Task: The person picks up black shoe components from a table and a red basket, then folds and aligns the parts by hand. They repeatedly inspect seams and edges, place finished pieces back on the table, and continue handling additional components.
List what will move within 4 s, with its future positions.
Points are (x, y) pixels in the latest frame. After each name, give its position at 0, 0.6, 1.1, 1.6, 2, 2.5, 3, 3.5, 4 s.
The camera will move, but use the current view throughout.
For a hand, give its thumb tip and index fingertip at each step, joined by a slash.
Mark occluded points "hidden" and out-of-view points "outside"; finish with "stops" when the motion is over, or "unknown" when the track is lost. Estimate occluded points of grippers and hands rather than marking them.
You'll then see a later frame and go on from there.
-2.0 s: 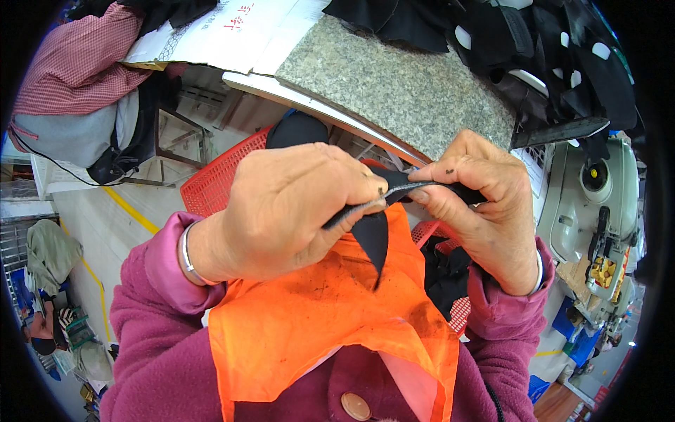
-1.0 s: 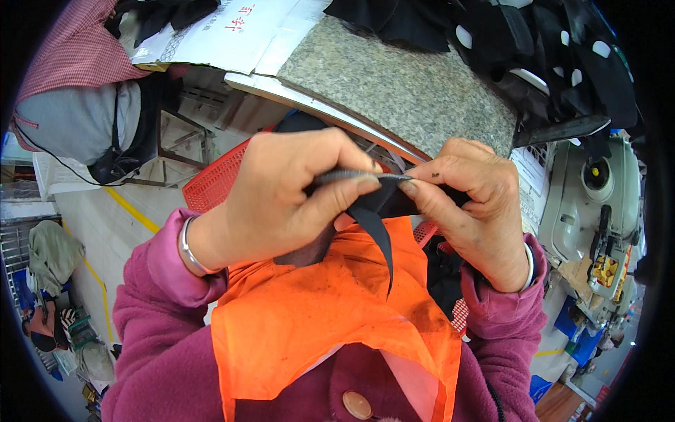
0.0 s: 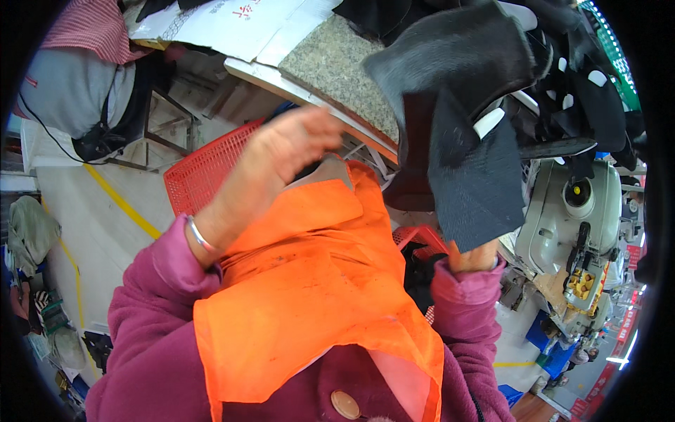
black shoe upper with lining: (459, 121) (414, 193) (386, 219) (371, 226) (370, 225) (375, 221) (372, 220) (370, 216) (374, 214)
left hand: (295, 113)/(336, 105) (368, 243)/(357, 237) (364, 252)/(365, 234) (362, 252)/(363, 233) (367, 251)/(364, 237) (352, 238)/(349, 243) (351, 234)/(366, 219) (350, 235)/(369, 203) (349, 233)/(368, 193)
right hand: (465, 166)/(455, 147) (478, 224)/(486, 199) (387, 234)/(402, 210) (378, 214)/(387, 208) (376, 211)/(386, 202) (378, 204)/(387, 205) (374, 198)/(381, 200) (374, 193)/(384, 195) (381, 195)/(392, 191)

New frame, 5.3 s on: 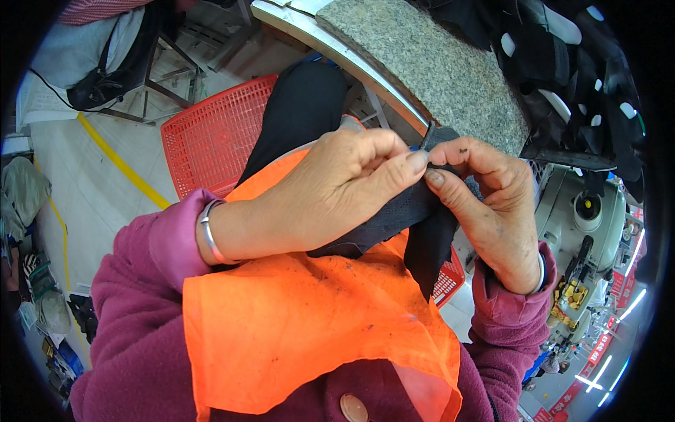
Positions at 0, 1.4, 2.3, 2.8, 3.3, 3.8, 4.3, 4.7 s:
black shoe upper with lining: (413, 205) (431, 190) (428, 192) (426, 191) (427, 192) (443, 187) (424, 166) (353, 125)
left hand: (411, 170)/(396, 190) (416, 158)/(415, 183) (416, 187)/(421, 178) (413, 178)/(411, 182) (410, 182)/(406, 187) (412, 167)/(403, 167) (387, 161)/(399, 151) (309, 105)/(330, 110)
right hand: (434, 178)/(430, 165) (439, 169)/(446, 168) (443, 172)/(451, 163) (443, 169)/(447, 160) (440, 156)/(457, 142) (441, 151)/(452, 147) (439, 139)/(442, 133) (445, 206)/(473, 135)

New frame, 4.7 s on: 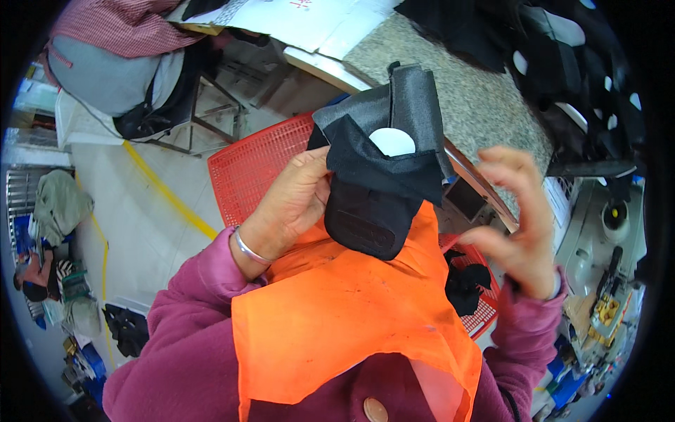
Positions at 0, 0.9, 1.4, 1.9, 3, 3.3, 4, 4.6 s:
black shoe upper with lining: (382, 164) (358, 194) (358, 195) (364, 200) (362, 196) (362, 196) (363, 199) (354, 194)
left hand: (343, 147)/(361, 151) (351, 144)/(360, 133) (353, 161)/(363, 149) (354, 170)/(373, 157) (362, 166)/(380, 150) (362, 168)/(378, 146) (350, 188)/(360, 128) (321, 157)/(340, 140)
right hand: (462, 232)/(480, 165) (384, 179)/(387, 172) (375, 174)/(382, 168) (380, 169)/(389, 168) (386, 164)/(391, 166) (384, 162)/(391, 167) (391, 158)/(393, 151) (394, 155)/(396, 144)

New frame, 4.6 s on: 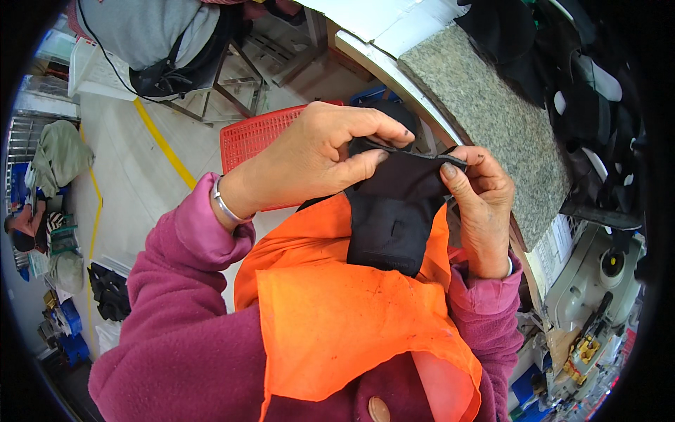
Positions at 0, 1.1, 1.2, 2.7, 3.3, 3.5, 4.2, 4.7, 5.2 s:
black shoe upper with lining: (395, 198) (392, 197) (392, 196) (389, 211) (489, 229) (467, 214) (365, 191) (367, 177) (369, 176)
left hand: (369, 154)/(394, 141) (381, 158)/(376, 154) (382, 157)/(375, 153) (359, 129)/(356, 144) (374, 97)/(364, 100) (281, 84)/(267, 84) (360, 143)/(346, 148) (365, 144)/(351, 148) (372, 143)/(349, 141)
right hand: (441, 168)/(445, 157) (438, 166)/(441, 159) (439, 165)/(441, 159) (425, 168)/(421, 165) (535, 212)/(532, 187) (520, 182)/(515, 150) (387, 145)/(386, 145) (387, 146)/(392, 154) (387, 144)/(395, 149)

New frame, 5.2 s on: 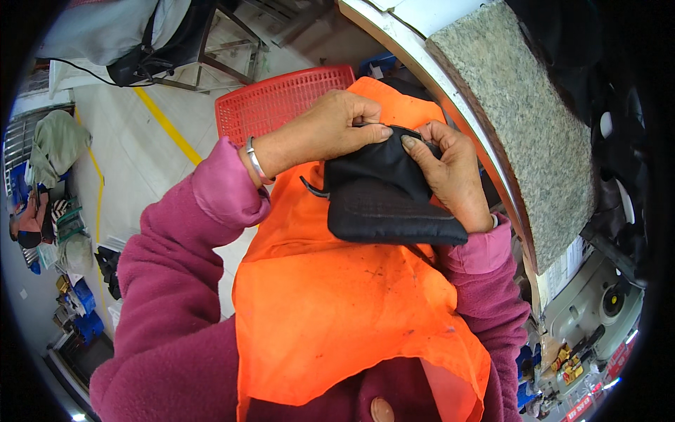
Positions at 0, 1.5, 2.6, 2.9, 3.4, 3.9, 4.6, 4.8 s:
black shoe upper with lining: (380, 179) (518, 161) (513, 170) (509, 163) (508, 171) (509, 170) (557, 195) (551, 191)
left hand: (386, 139)/(357, 135) (534, 135)/(540, 125) (526, 128)/(546, 125) (524, 129)/(547, 127) (531, 154)/(549, 141) (551, 143)/(562, 140) (522, 181)/(540, 180) (518, 175)/(538, 173)
right hand: (404, 141)/(413, 147) (541, 214)/(572, 182) (517, 199)/(524, 159) (525, 196)/(523, 165) (526, 203)/(525, 184) (527, 212)/(530, 205) (593, 217)/(597, 191) (557, 126)/(552, 123)

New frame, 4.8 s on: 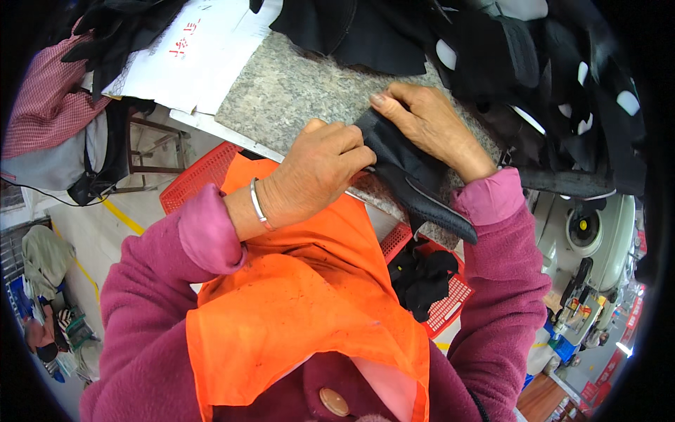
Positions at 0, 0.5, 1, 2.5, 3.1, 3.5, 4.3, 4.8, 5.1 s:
black shoe upper with lining: (403, 167) (394, 161) (387, 157) (400, 158) (400, 161) (393, 158) (297, 217) (237, 261) (234, 267)
left hand: (353, 174)/(364, 162) (351, 180)/(353, 175) (346, 182)/(345, 179) (379, 152)/(410, 120) (381, 160)/(406, 118) (369, 145)/(390, 96) (306, 170)/(298, 165) (222, 217)/(224, 213) (222, 240)/(219, 214)
right hand: (374, 102)/(385, 99) (365, 92)/(395, 99) (366, 93)/(394, 97) (392, 219)/(413, 173) (417, 219)/(415, 195) (414, 228)/(414, 208) (351, 250)/(330, 225) (283, 231)/(273, 210) (245, 232)/(244, 209)

